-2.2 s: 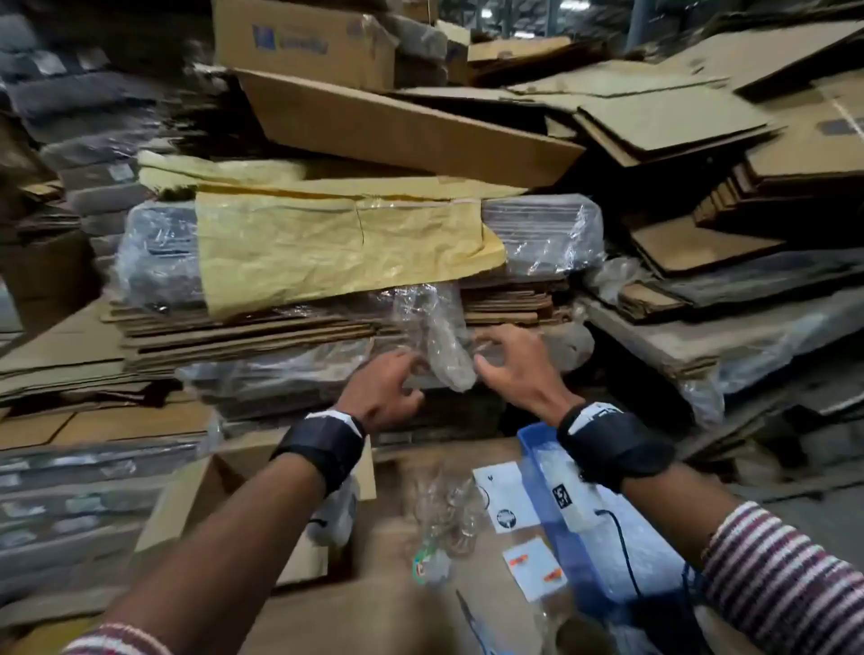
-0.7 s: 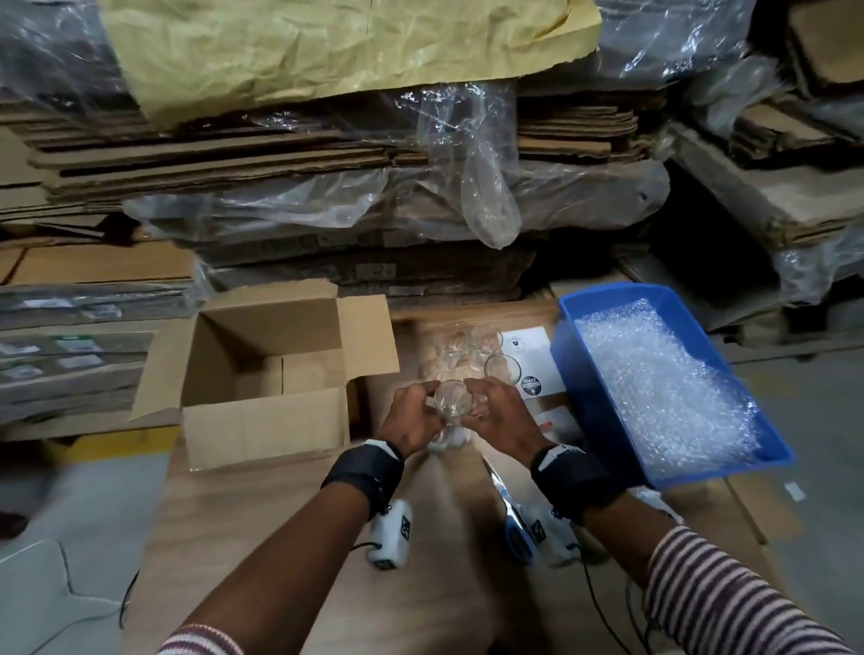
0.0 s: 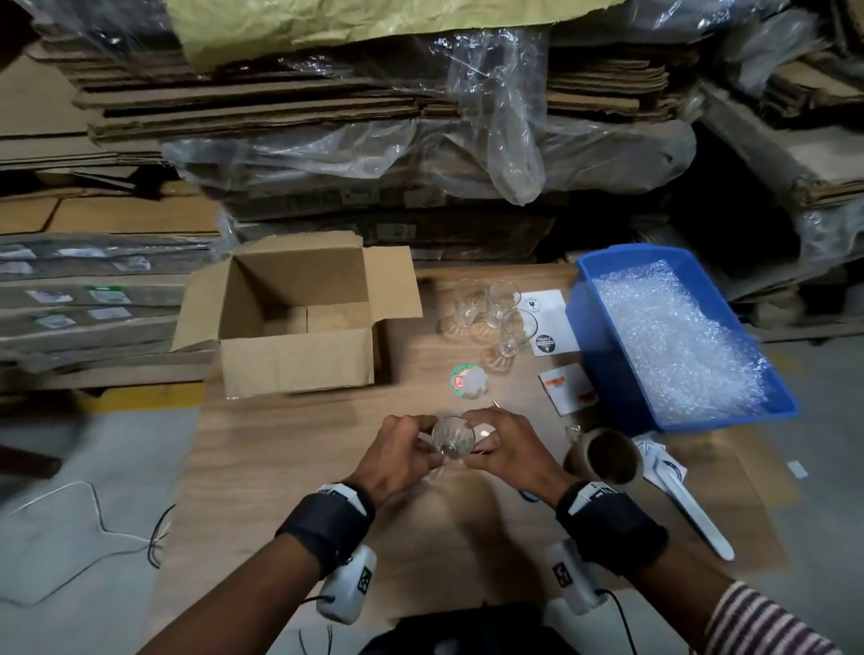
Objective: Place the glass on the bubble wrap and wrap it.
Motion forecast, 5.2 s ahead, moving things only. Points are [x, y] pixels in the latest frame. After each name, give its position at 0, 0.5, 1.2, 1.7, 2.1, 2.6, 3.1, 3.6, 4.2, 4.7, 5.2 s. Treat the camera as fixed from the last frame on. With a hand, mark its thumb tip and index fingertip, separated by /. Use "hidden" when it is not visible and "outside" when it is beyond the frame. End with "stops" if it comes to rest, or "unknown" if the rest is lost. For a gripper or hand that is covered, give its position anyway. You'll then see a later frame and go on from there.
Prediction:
small bubble wrap sheet: hidden hidden hidden hidden [704, 350] [696, 345] [697, 343] [728, 303] [758, 270] [815, 192] [798, 303]
left hand: [438, 460]/[446, 431] [454, 463]/[435, 409] [665, 403]/[662, 368] [670, 384]/[659, 335] [675, 376]/[689, 316] [701, 367]/[671, 320] [681, 377]/[694, 337] [676, 386]/[680, 357] [690, 373]/[686, 336] [694, 370]/[670, 344] [790, 334]/[779, 253]
right hand: [466, 465]/[462, 425] [477, 465]/[470, 421] [682, 389]/[705, 366] [705, 372]/[709, 366] [746, 328]/[743, 344] [735, 351]/[728, 342] [724, 358]/[726, 357] [813, 297]/[802, 293] [821, 260]/[823, 239] outside [841, 295]/[843, 215]

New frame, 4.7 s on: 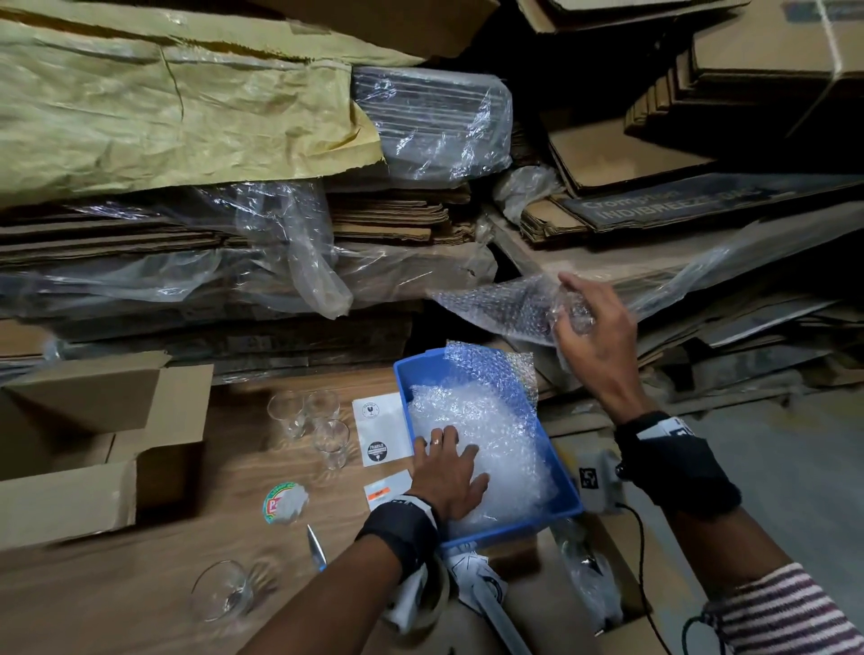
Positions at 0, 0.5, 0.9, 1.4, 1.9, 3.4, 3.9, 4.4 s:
small bubble wrap sheet: [513, 309] [492, 411] [460, 432] [373, 444] [353, 454] [317, 519] [285, 510] [284, 522]
left hand: [485, 474]/[470, 446] [490, 441]/[487, 363] [417, 471]/[404, 467] [298, 491]/[301, 489] [241, 478]/[242, 470] [226, 625]/[308, 548] [296, 538]/[276, 453] [289, 505]/[261, 423]
right hand: [563, 312]/[565, 272] [526, 401]/[505, 332] [497, 398]/[492, 368] [455, 395]/[449, 388] [439, 441]/[433, 429] [363, 449]/[353, 406] [300, 440]/[280, 394] [309, 440]/[303, 400]

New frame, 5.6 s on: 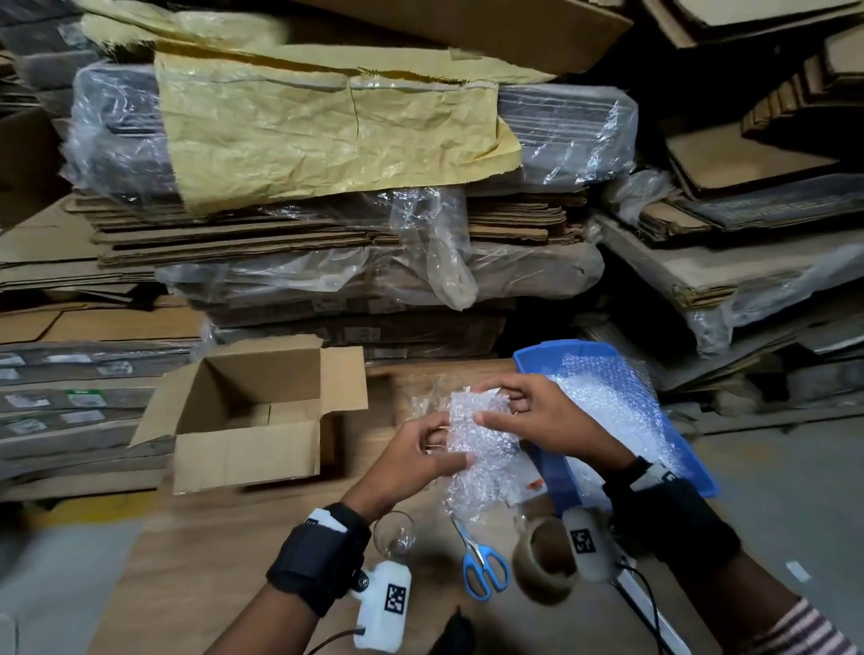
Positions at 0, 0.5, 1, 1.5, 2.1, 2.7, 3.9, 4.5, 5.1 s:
clear drinking glass: [396, 535] [396, 535] [396, 535] [380, 545] [386, 541] [392, 540] [394, 538] [394, 532] [386, 536]
small bubble wrap sheet: [481, 448] [452, 443] [422, 483] [400, 523] [397, 527] [397, 531] [399, 530] [397, 530] [399, 538]
left hand: [474, 457]/[474, 426] [449, 458]/[435, 416] [394, 479]/[388, 473] [383, 556]/[389, 500] [393, 569]/[396, 533] [395, 567]/[405, 518] [395, 566]/[401, 518] [393, 551]/[396, 510] [394, 550]/[398, 513]
right hand: [478, 414]/[474, 389] [454, 427]/[451, 430] [407, 477]/[406, 458] [396, 517]/[397, 516] [392, 532]/[390, 506] [401, 546]/[397, 545] [406, 567]/[394, 542] [397, 562]/[385, 541] [402, 563]/[384, 541]

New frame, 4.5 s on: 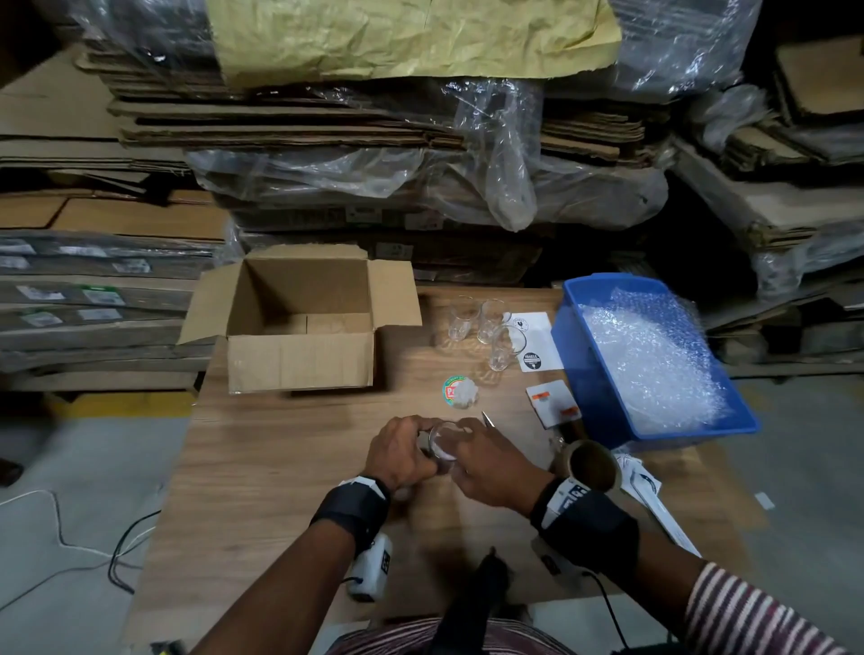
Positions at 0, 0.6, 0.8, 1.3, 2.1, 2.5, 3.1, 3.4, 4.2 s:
clear drinking glass: [443, 443] [436, 446] [444, 448] [446, 445] [435, 423] stops
small bubble wrap sheet: [447, 442] [449, 448] [449, 450] [448, 448] [437, 426] stops
long bubble wrap sheet: hidden hidden hidden hidden hidden hidden [677, 345] [684, 342] [706, 342]
left hand: [448, 459]/[448, 423] [451, 458]/[451, 426] [449, 461]/[450, 428] [458, 467]/[455, 425] [449, 425]/[438, 394] [581, 406]/[583, 377] [666, 400]/[655, 362] [659, 395]/[644, 341] [670, 410]/[657, 358]
right hand: [457, 469]/[440, 450] [457, 470]/[436, 450] [460, 462]/[453, 455] [475, 461]/[448, 443] [471, 432]/[460, 402] [620, 374]/[617, 358] [670, 393]/[669, 391] [676, 385]/[679, 384] [721, 347]/[713, 345]

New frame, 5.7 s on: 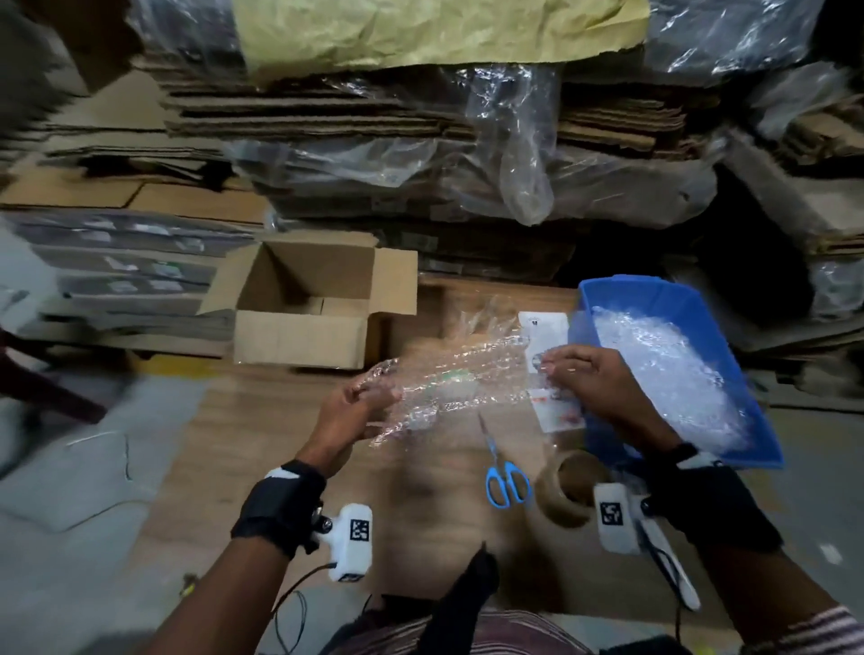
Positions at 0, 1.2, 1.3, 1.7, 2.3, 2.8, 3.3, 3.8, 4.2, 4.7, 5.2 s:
clear drinking glass: [420, 416] [415, 413] [415, 412] [436, 416] [394, 433] [384, 443] [382, 443] [380, 432] [377, 429] [360, 443] [342, 451]
small bubble wrap sheet: [420, 417] hidden hidden [425, 417] [381, 430] [370, 435] [371, 438] [368, 427] [367, 424] [348, 440] [332, 451]
long bubble wrap sheet: [456, 388] [324, 468] [320, 474] [310, 471] [310, 471] [310, 471] [307, 472] [312, 466] [313, 456] [312, 466] [306, 468]
left hand: [400, 393]/[396, 388] [282, 495]/[272, 437] [288, 491]/[315, 431] [351, 481]/[367, 437] [355, 493]/[365, 446] [352, 494]/[359, 442] [352, 497]/[361, 451] [359, 490]/[364, 456] [364, 485]/[362, 451] [339, 499]/[336, 464] [324, 515]/[321, 473]
right hand: [554, 374]/[545, 364] [373, 414]/[370, 394] [400, 398]/[395, 379] [413, 438]/[431, 393] [365, 447]/[386, 424] [376, 438]/[386, 439] [376, 455]/[390, 426] [353, 447]/[384, 433] [358, 446]/[384, 429] [373, 453]/[367, 429] [339, 479]/[355, 444]

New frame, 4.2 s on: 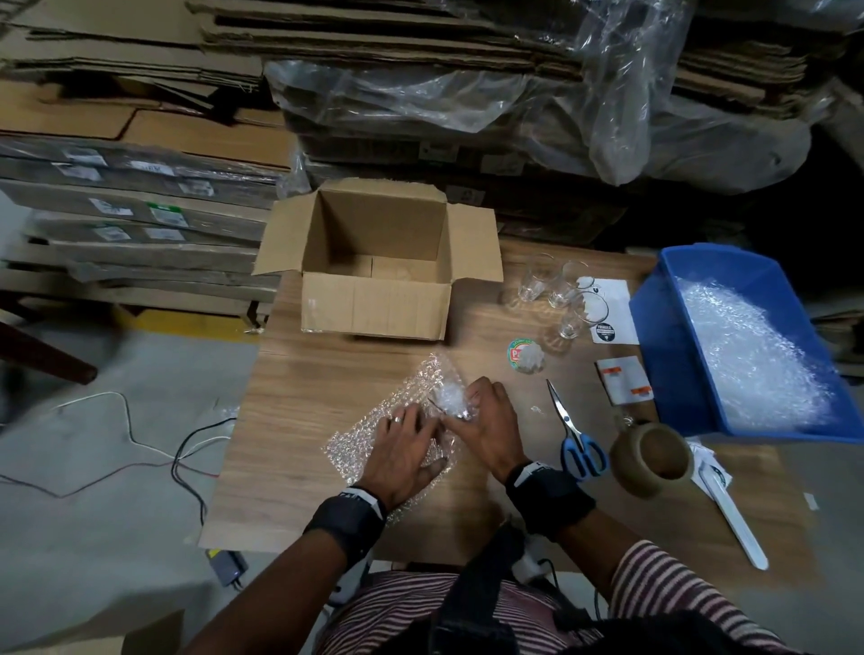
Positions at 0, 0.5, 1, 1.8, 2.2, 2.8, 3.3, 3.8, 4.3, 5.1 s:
clear drinking glass: [451, 401] [434, 416] [413, 425] [410, 419] [405, 431] [380, 443] [391, 453] [424, 403] [481, 352] [495, 321]
small bubble wrap sheet: [451, 398] [432, 415] [413, 425] [412, 421] [407, 432] [383, 448] [391, 454] [426, 404] [481, 352] [496, 336]
long bubble wrap sheet: [398, 432] [397, 442] [389, 444] [389, 427] [388, 435] [375, 442] [385, 448] [419, 397] [480, 341] [505, 315]
left hand: [447, 460]/[439, 425] [422, 474]/[412, 438] [409, 490]/[397, 447] [408, 478]/[391, 452] [385, 480]/[376, 453] [377, 481]/[349, 450] [406, 462]/[373, 452] [445, 405]/[423, 390] [515, 371]/[493, 347] [530, 362]/[493, 312]
right hand: [441, 420]/[467, 402] [458, 427]/[450, 403] [423, 454]/[433, 417] [409, 453]/[436, 424] [424, 442]/[428, 422] [397, 488]/[400, 437] [413, 477]/[411, 444] [443, 452]/[437, 408] [494, 418]/[483, 400] [539, 349]/[539, 317]

